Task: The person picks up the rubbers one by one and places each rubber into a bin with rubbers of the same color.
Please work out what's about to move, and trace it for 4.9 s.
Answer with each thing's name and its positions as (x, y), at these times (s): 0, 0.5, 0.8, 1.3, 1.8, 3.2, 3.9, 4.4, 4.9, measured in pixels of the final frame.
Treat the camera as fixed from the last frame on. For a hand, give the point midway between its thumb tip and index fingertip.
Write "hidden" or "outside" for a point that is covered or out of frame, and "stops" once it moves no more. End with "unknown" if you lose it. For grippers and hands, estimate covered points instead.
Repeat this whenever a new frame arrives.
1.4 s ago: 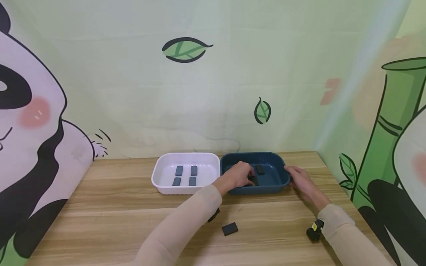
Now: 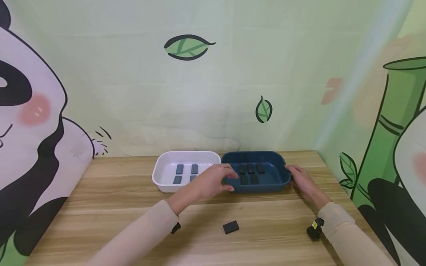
black rectangular rubber: (231, 227) (231, 227) (231, 227) (231, 226) (233, 226) (263, 169) (263, 177) stops
left hand: (232, 181) (224, 208) (226, 216) (230, 219) (230, 219) (260, 167) (258, 174) stops

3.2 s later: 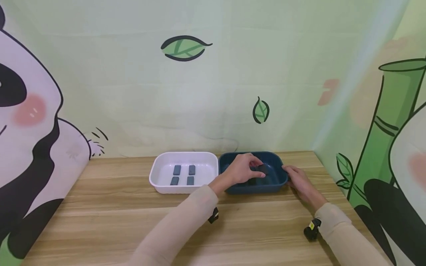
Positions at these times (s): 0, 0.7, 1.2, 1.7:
black rectangular rubber: (260, 170) (261, 178) stops

